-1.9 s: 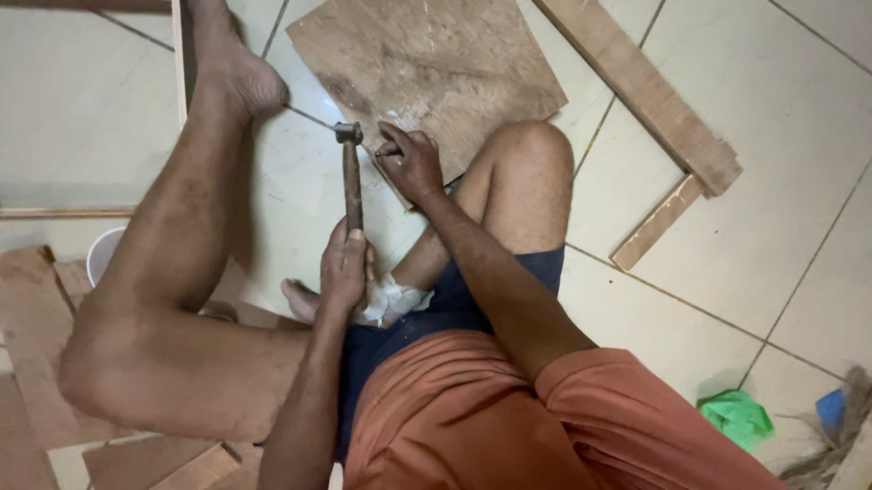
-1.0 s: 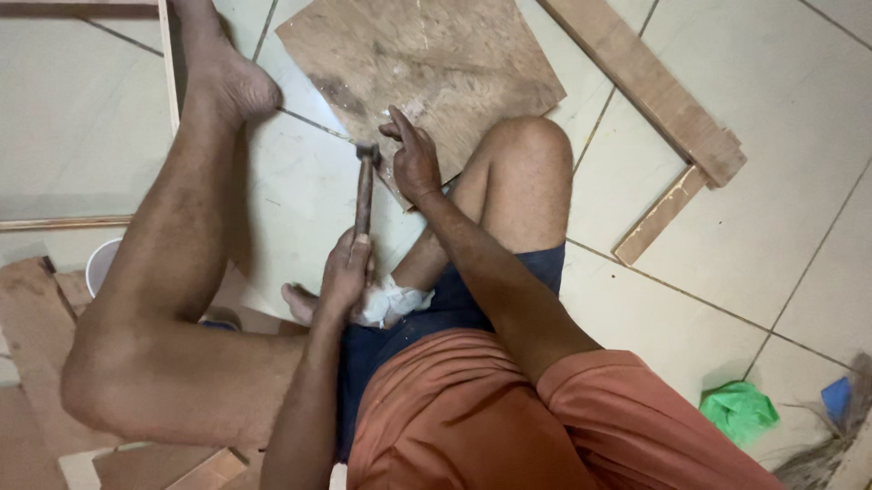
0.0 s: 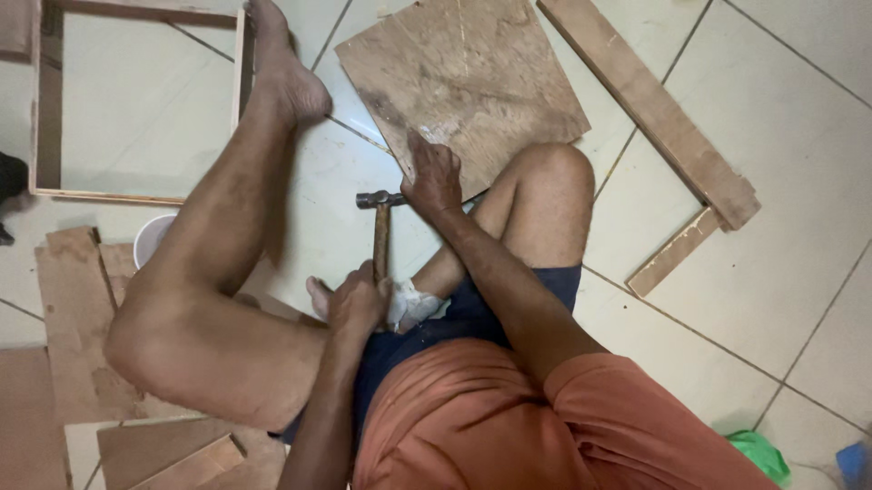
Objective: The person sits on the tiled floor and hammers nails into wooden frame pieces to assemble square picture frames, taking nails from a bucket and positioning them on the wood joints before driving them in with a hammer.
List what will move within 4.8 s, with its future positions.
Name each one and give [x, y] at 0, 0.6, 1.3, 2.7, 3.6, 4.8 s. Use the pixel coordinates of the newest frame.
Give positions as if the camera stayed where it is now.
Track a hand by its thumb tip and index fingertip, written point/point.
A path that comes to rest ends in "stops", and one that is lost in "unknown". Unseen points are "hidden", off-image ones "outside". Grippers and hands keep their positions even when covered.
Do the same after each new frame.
left hand: outside/[286, 41] outside/[258, 19] outside/[252, 2] [417, 151]/[417, 159] [395, 262]/[383, 255] [399, 287]/[385, 271]
right hand: [405, 180]/[409, 126] [403, 174]/[410, 122] [406, 162]/[408, 125] [429, 170]/[435, 148] [402, 147]/[400, 136] [392, 142]/[388, 116]

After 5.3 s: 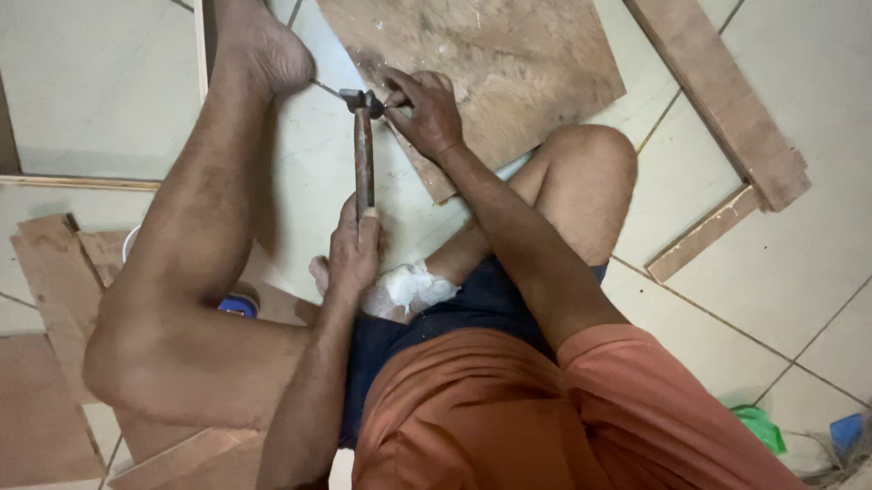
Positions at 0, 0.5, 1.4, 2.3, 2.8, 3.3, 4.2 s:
wooden-handled hammer: [364, 170] [369, 161] [368, 178] [380, 198] [391, 195] [393, 202] [354, 165]
left hand: [369, 214]/[362, 193] [375, 204]/[363, 180] [372, 210]/[353, 183] [386, 229]/[389, 225] [390, 226]/[389, 218] [389, 227]/[387, 218] [364, 198]/[353, 186]
right hand: [390, 110]/[385, 67] [387, 108]/[387, 65] [428, 104]/[410, 40] [462, 94]/[450, 71] [421, 76]/[423, 77] [360, 51]/[356, 40] [367, 62]/[357, 21]

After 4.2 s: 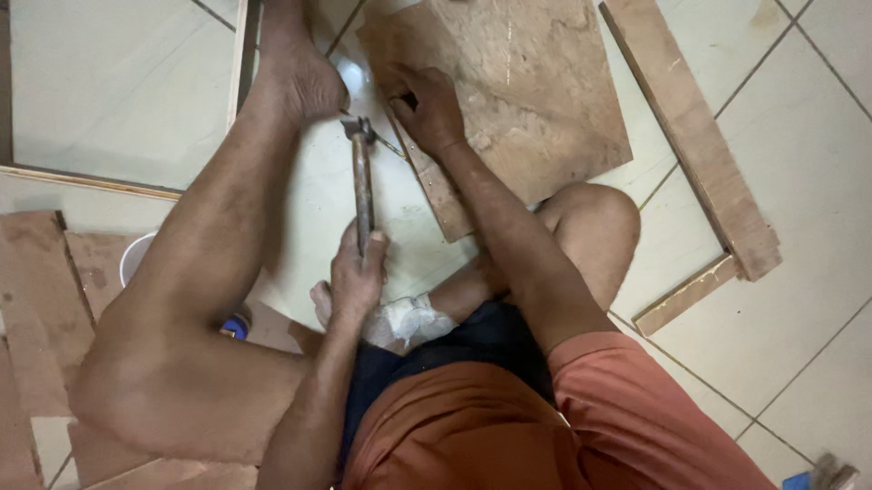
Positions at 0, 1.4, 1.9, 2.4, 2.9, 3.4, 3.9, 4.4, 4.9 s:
wooden-handled hammer: [362, 193] [352, 151] [366, 152] [369, 208] [396, 289] [403, 298] stops
left hand: [380, 234]/[367, 218] outside/[366, 14] outside outside outside outside outside outside/[304, 29] outside/[339, 46]
right hand: [395, 102]/[393, 64] [428, 90]/[430, 23] [432, 90]/[421, 23] [423, 76]/[412, 25] [409, 139]/[396, 104] [430, 118]/[427, 77] [432, 109]/[431, 75] [458, 126]/[459, 86] [426, 277]/[423, 256]

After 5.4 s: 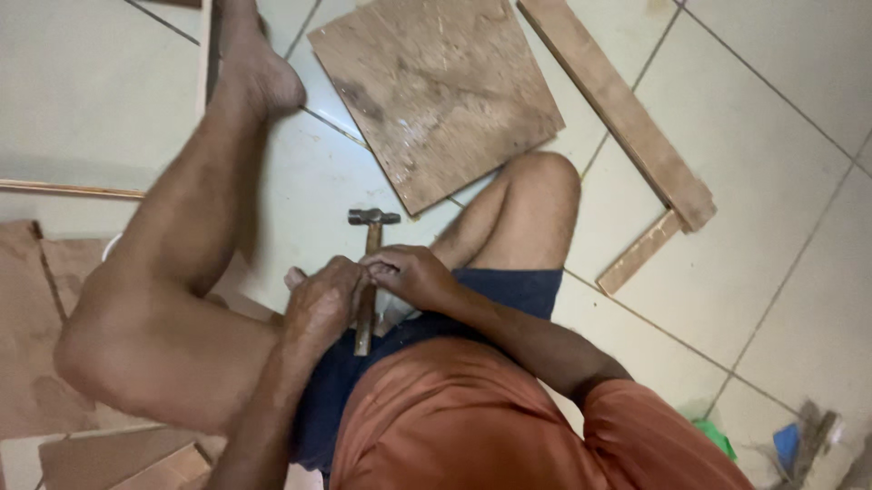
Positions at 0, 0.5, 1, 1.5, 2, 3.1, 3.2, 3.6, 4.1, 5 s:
wooden-handled hammer: [369, 275] [368, 257] [342, 234] [304, 168] [312, 110] [297, 108] [314, 111] [308, 121] [320, 214] [312, 106]
left hand: outside/[291, 14] outside/[262, 4] outside outside [312, 85]/[294, 71] [307, 125]/[289, 99] [314, 115]/[300, 96] [309, 125]/[289, 106] [331, 235]/[320, 218] [332, 148]/[321, 128]
right hand: [374, 277]/[364, 262] [329, 47]/[321, 36] [313, 51]/[310, 37] [318, 55]/[310, 16] [317, 59]/[314, 11] [357, 57]/outside [357, 59]/outside [357, 59]/outside [388, 118]/[386, 70] [421, 199]/[412, 153]

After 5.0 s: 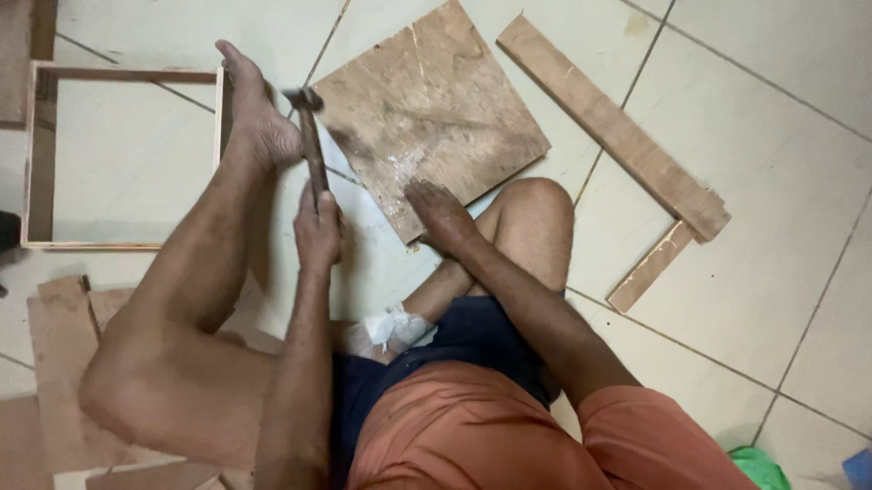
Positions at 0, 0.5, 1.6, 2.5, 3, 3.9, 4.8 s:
wooden-handled hammer: [313, 157] [308, 133] [337, 213] [326, 191] [330, 198] [360, 231] [290, 299]
square plywood-covered frame: [429, 120] [429, 120] [429, 120] [429, 120] [429, 120] [429, 120] [421, 82]
left hand: [327, 194]/[318, 177] [314, 164]/[311, 153] [343, 254]/[333, 236] [337, 232]/[330, 215] [340, 243]/[335, 227] [360, 258]/[353, 241] [304, 338]/[300, 312]
right hand: [420, 232]/[407, 190] [420, 237]/[410, 192] [412, 237]/[405, 190] [409, 238]/[405, 193] [413, 236]/[404, 191] [413, 235]/[405, 192] [376, 186]/[375, 141]

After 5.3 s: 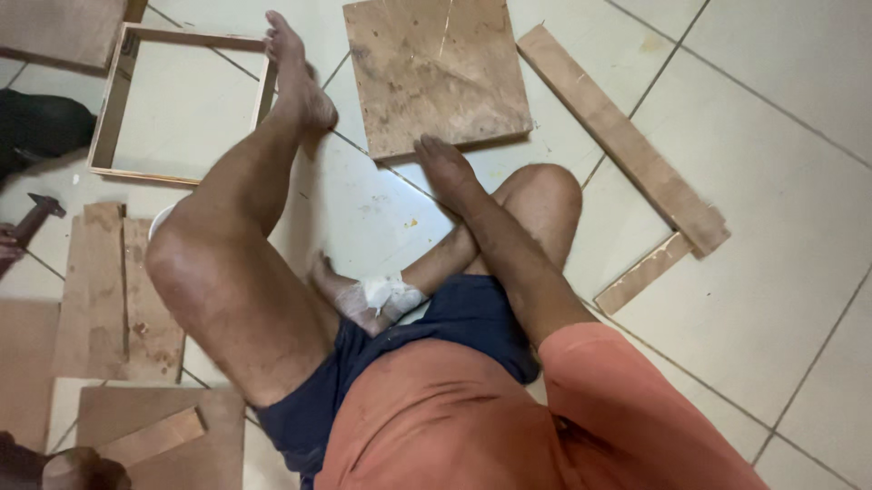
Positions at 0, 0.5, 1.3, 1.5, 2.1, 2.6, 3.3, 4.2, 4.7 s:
square plywood-covered frame: [437, 68] [437, 66] [417, 28] [417, 28] [417, 28] [417, 28] [417, 28] [406, 22] [405, 62]
bunch of small nails: hidden hidden hidden hidden hidden [187, 252] [390, 67] stops
left hand: outside/[258, 38] [316, 276]/[275, 195] [327, 270]/[322, 249] [260, 236]/[253, 222] [256, 257]/[250, 250] [192, 257]/[188, 261] [379, 120]/[376, 115] [346, 118]/[343, 117] [336, 89]/[333, 86]
right hand: [423, 157]/[411, 131] [414, 157]/[398, 136] [375, 144]/[358, 131] [380, 142]/[354, 128] [376, 151]/[358, 132] [386, 107]/[382, 88] [402, 90]/[400, 71] [474, 90]/[507, 45] [462, 181]/[490, 128]

